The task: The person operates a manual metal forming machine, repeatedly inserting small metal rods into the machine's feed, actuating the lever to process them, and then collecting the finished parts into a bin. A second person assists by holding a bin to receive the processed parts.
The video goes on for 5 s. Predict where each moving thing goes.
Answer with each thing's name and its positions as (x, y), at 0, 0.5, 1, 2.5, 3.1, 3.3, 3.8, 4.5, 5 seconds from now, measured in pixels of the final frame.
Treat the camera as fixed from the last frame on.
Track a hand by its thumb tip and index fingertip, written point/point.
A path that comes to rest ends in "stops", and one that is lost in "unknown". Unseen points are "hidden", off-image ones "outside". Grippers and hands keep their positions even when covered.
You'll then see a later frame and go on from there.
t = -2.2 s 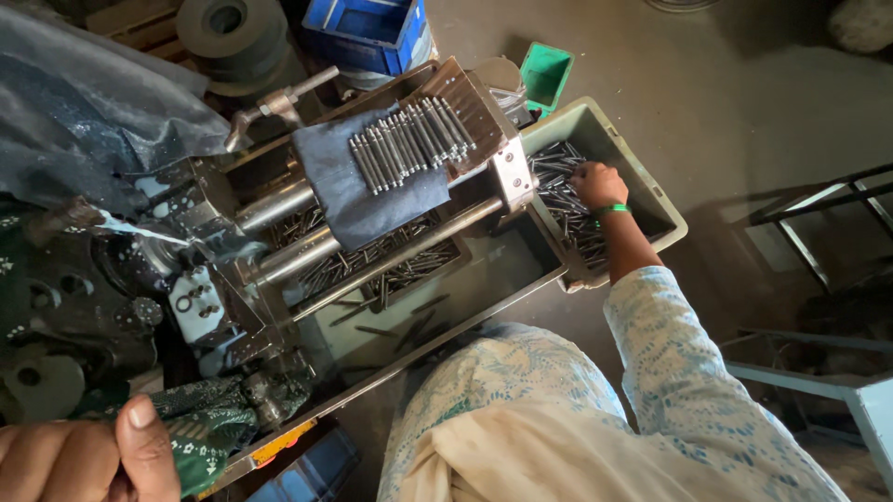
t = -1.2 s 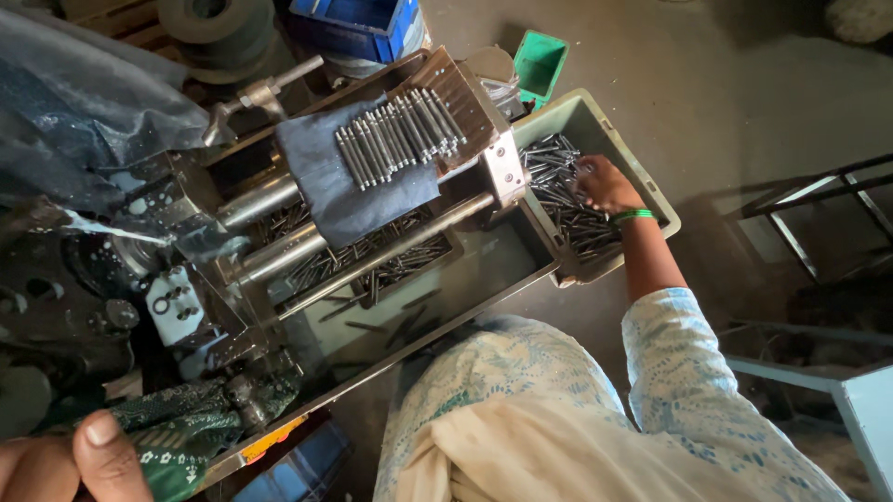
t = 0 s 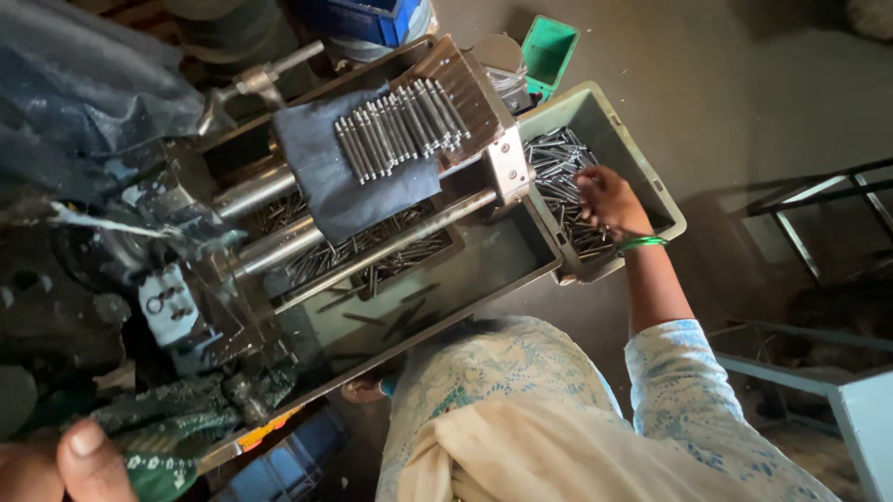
cloth-wrapped machine lever: (160, 449) (185, 447) outside outside outside outside outside outside outside
left hand: (93, 418)/(84, 474) (140, 414)/(108, 476) (123, 419)/(94, 486) (146, 438)/(109, 500) (148, 437)/(117, 492) (146, 438)/(117, 495) (144, 446)/(113, 496) (134, 439)/(115, 492) (129, 443)/(106, 497)
right hand: (581, 182)/(576, 189) (602, 199)/(598, 187) (398, 126)/(400, 95) (227, 222)/(238, 214) (250, 215)/(239, 210) (242, 227)/(233, 214) (218, 271)/(199, 233) (235, 305)/(206, 253) (233, 306)/(205, 253)

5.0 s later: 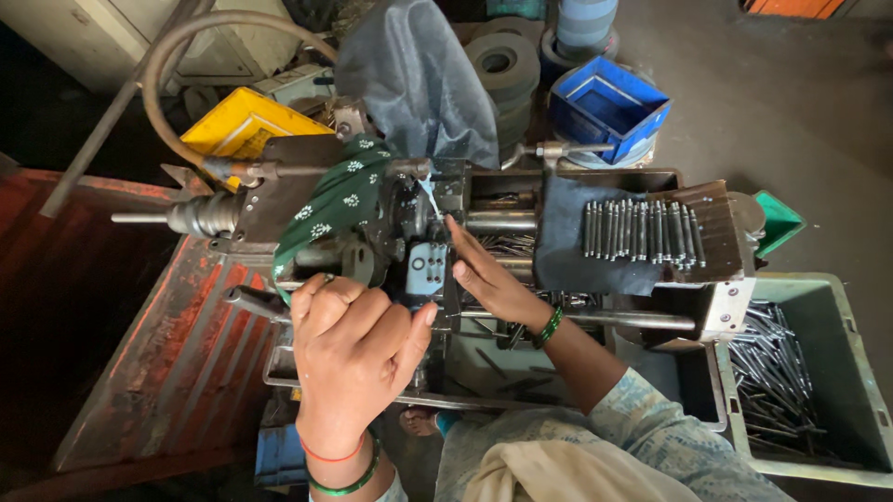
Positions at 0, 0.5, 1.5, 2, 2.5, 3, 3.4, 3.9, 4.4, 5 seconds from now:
cloth-wrapped machine lever: (356, 335) (360, 334) (362, 332) (353, 333) (361, 329) (361, 325) (360, 318) (362, 324) (336, 312) (351, 309)
left hand: (430, 306)/(401, 332) (434, 307)/(405, 332) (433, 305)/(407, 335) (431, 309)/(394, 341) (438, 314)/(396, 350) (435, 313)/(394, 344) (434, 302)/(388, 340) (439, 316)/(390, 350) (407, 302)/(367, 330) (429, 297)/(381, 329)
right hand: (455, 267)/(449, 221) (458, 267)/(452, 222) (459, 265)/(453, 220) (742, 245)/(739, 244) (638, 393)/(646, 372) (489, 329)/(499, 293) (484, 368)/(492, 332) (506, 299)/(518, 260) (523, 279)/(539, 245) (518, 281)/(535, 249)

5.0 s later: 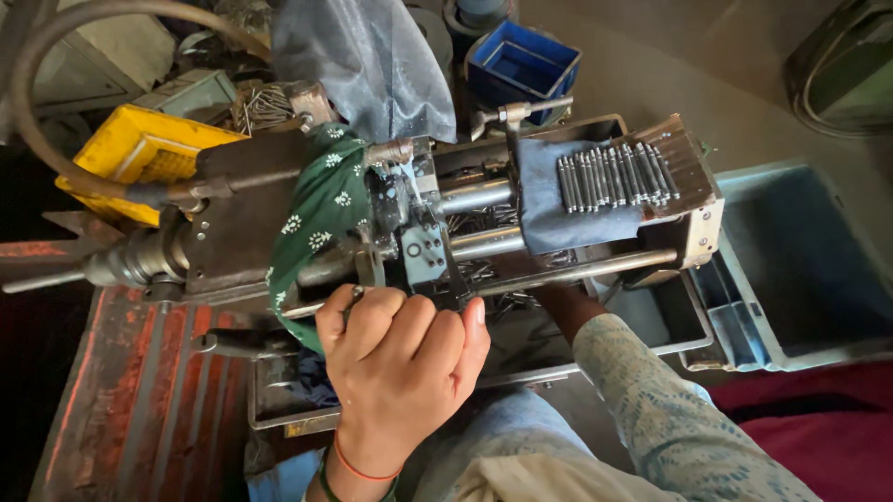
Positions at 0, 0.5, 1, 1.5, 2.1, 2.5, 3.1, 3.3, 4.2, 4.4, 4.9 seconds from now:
cloth-wrapped machine lever: (398, 337) (404, 340) (399, 341) (399, 330) (411, 326) (427, 316) (429, 297) (430, 295) (424, 327) (422, 332) (419, 334)
handful of steel rods: hidden hidden (564, 319) (672, 320) (753, 246) (761, 242) stops
left hand: (479, 298)/(438, 349) (485, 304)/(441, 354) (478, 302)/(434, 349) (452, 293)/(409, 345) (435, 301)/(396, 348) (456, 294)/(422, 345) (472, 286)/(451, 322) (476, 288)/(457, 322) (483, 300)/(461, 337) stops
right hand: (496, 254)/(503, 217) (504, 272)/(513, 238) (552, 289)/(552, 282) (655, 306)/(647, 302) (731, 236)/(744, 222) (666, 283)/(658, 269) (501, 279)/(509, 260) (496, 279)/(503, 261) (511, 246)/(514, 232) (514, 252)/(515, 238) (562, 276)/(559, 268)

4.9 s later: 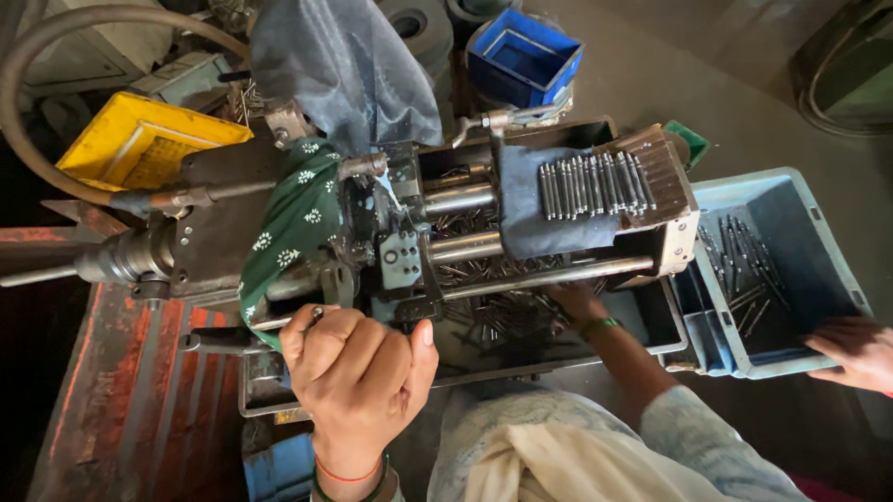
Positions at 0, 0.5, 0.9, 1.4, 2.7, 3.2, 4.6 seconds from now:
small steel rod: hidden hidden hidden hidden (402, 213) (451, 198) hidden
handful of steel rods: hidden (625, 336) (784, 273) (754, 272) hidden hidden hidden
right hand: (544, 281)/(543, 272) (623, 327)/(619, 313) (772, 267)/(778, 256) (652, 192)/(658, 184) (406, 210)/(422, 214) (466, 194)/(467, 195) (444, 245)/(415, 202)

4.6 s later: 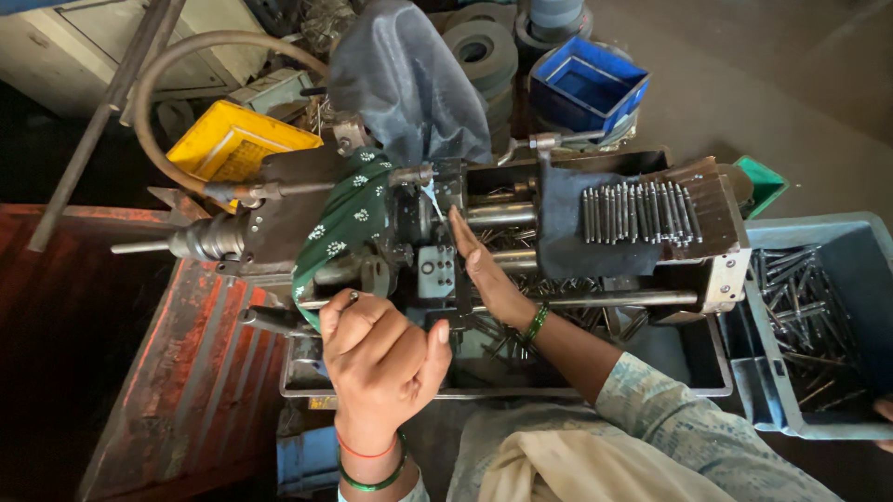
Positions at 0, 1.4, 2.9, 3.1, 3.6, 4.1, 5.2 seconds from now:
cloth-wrapped machine lever: (381, 342) (369, 337) (387, 322) (383, 323) (376, 327) (373, 333) (367, 323)
left hand: (442, 319)/(420, 346) (436, 336)/(399, 352) (421, 341)/(379, 366) (417, 344)/(381, 365) (407, 350)/(368, 364) (408, 355)/(369, 366) (406, 335)/(365, 354)
right hand: (474, 251)/(452, 209) (508, 335)/(507, 322) (543, 325)/(537, 296) (542, 324)/(538, 295) (529, 312)/(530, 287) (517, 309)/(519, 289) (552, 299)/(554, 294)

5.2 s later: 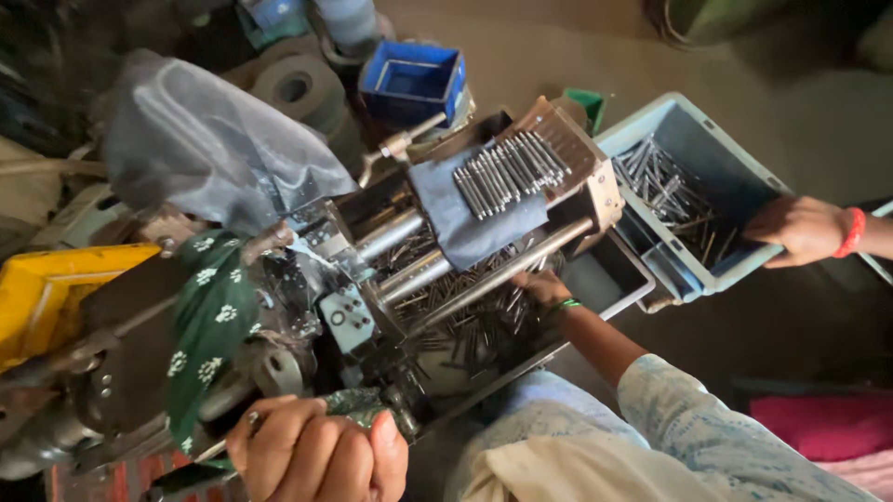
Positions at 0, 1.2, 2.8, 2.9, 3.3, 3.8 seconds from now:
cloth-wrapped machine lever: (342, 418) (339, 441) hidden hidden (333, 388) (330, 430)
handful of steel rods: (530, 276) (700, 187) hidden hidden hidden hidden
left hand: (388, 407)/(357, 451) (408, 395)/(377, 441) unknown
right hand: (508, 284)/(508, 278) (695, 184)/(718, 166) (459, 266)/(463, 245) (461, 269)/(463, 247) (492, 273)/(491, 252) (486, 281)/(481, 262)

